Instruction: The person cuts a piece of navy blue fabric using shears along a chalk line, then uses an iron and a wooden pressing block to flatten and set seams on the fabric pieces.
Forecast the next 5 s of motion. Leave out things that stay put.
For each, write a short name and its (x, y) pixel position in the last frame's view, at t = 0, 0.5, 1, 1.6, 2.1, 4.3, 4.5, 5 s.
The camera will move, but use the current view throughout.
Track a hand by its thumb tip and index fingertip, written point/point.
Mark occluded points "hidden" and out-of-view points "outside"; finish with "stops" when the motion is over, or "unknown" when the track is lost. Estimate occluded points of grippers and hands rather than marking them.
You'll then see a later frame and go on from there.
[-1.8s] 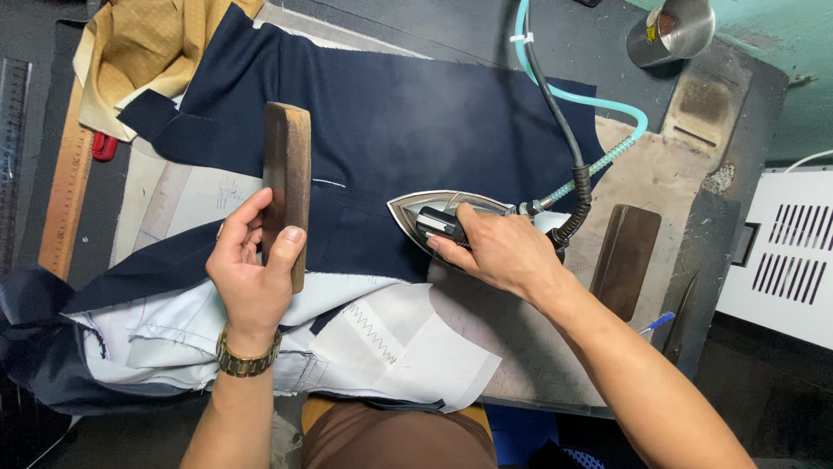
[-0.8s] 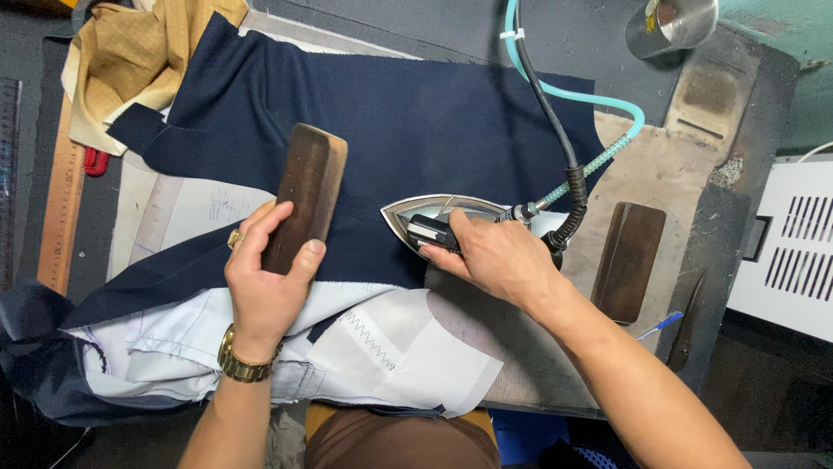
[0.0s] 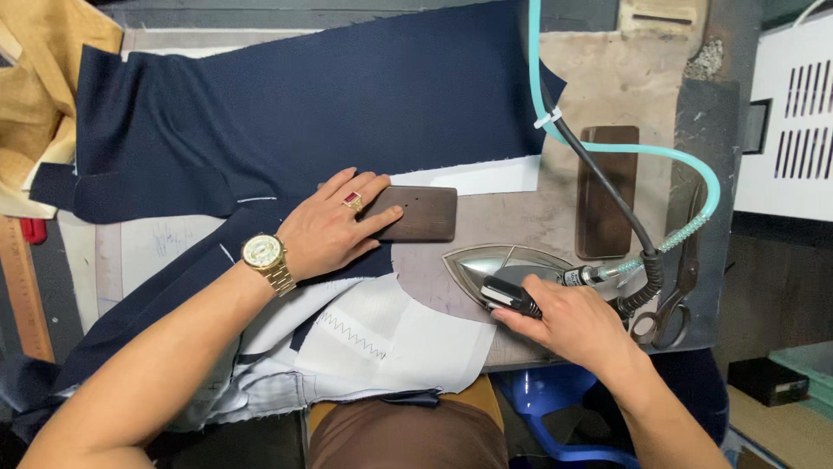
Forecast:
steel steam iron with black handle: (518, 285) (537, 290) (730, 44) outside outside stops
wooden pressing block with small holes: (394, 214) (389, 207) (370, 208) stops
left hand: (376, 238)/(396, 210) (366, 239)/(386, 200) (260, 401)/(255, 392) (373, 415)/(365, 410) (378, 377)/(372, 386) outside/(293, 468) outside/(269, 464) (252, 451)/(263, 423)
right hand: (500, 317)/(535, 307) (517, 313)/(540, 303) outside/(756, 19) (685, 20)/outside (540, 277)/(538, 260) unknown

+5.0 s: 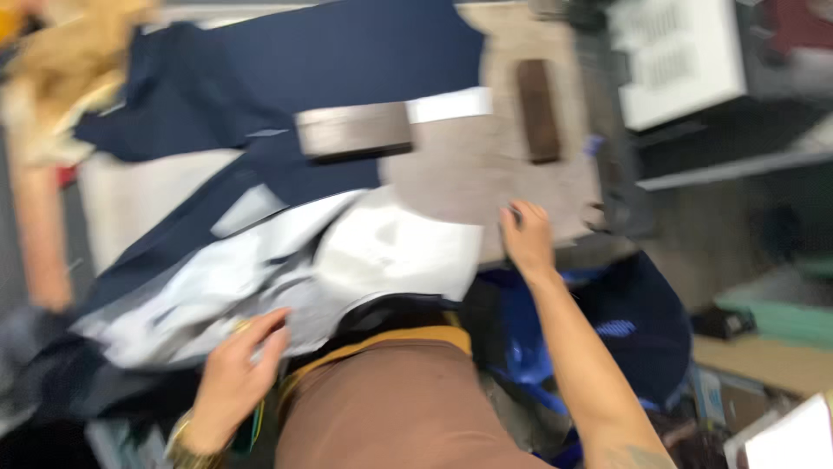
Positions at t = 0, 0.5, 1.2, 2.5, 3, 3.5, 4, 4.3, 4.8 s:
wooden pressing block with small holes: (354, 132) (354, 132) (354, 132) (345, 132) (343, 145) (385, 151) (416, 149) (203, 55) (224, 49)
dark brown wooden pressing block: (538, 109) (538, 109) (538, 109) (538, 109) (539, 109) (512, 98) (523, 103) (406, 109) (400, 116)
blue and white pen: (594, 154) (563, 149) (513, 167) hidden hidden hidden hidden hidden hidden
left hand: (283, 337)/(288, 315) (465, 278)/(467, 262) (473, 229)/(465, 212) (312, 125)/(315, 98) (330, 174)/(335, 146) (377, 178)/(388, 141) (403, 181)/(407, 141) (229, 101)/(191, 63) (221, 74)/(194, 48)
right hand: (504, 212)/(509, 203) (554, 168)/(553, 158) (504, 185)/(493, 175) (495, 138)/(521, 119) (519, 145)/(536, 122) (506, 128)/(519, 104) (509, 129)/(526, 112) (412, 142)/(416, 122) (403, 143)/(408, 124)

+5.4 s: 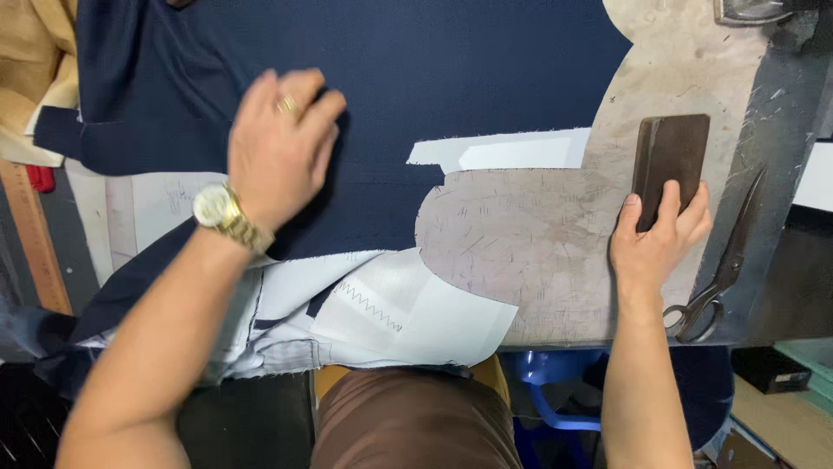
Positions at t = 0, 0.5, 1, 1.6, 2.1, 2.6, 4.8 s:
navy jacket piece with white interfacing and lining: (319, 208) (319, 208) (297, 195) (277, 232) (291, 217) (283, 221) (426, 87)
left hand: (321, 120)/(329, 102) (135, 390)/(93, 381) (87, 307)/(99, 315) outside (183, 384)/(210, 376) (109, 448)/(148, 411) outside
right hand: (636, 197)/(666, 182) (646, 221)/(663, 211) (440, 385)/(448, 379) (514, 320)/(510, 298) (375, 381)/(420, 369) (399, 381)/(397, 364) (586, 243)/(584, 255)

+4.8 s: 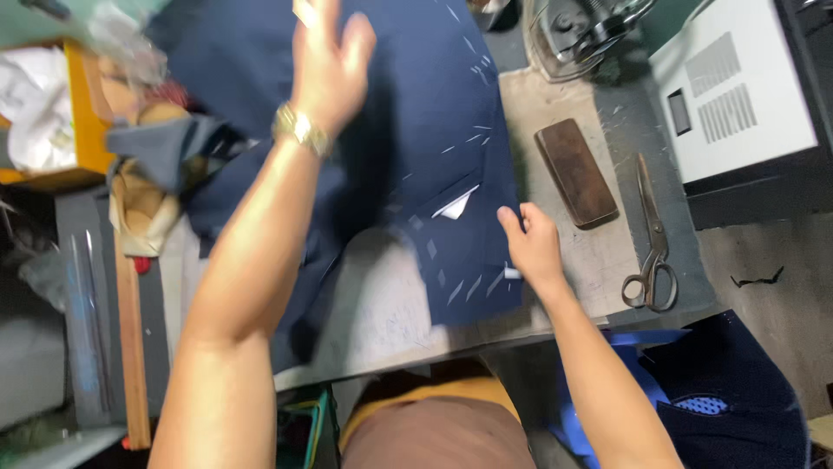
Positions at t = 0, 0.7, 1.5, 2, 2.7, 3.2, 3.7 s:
navy jacket piece with white interfacing and lining: (384, 156) (355, 192) (370, 194) (352, 189) (368, 174) (368, 177) (356, 180)
left hand: (359, 22)/outside (297, 293)/(290, 290) (232, 168)/(238, 183) (255, 234)/(246, 237) (275, 189)/(266, 166) (237, 195)/(233, 175) (184, 176)/(154, 160)
right hand: (505, 212)/(511, 225) (334, 315)/(332, 313) (343, 346)/(348, 329) (322, 289)/(322, 288) (406, 215)/(411, 200) (403, 204)/(405, 194) (334, 228)/(336, 239)

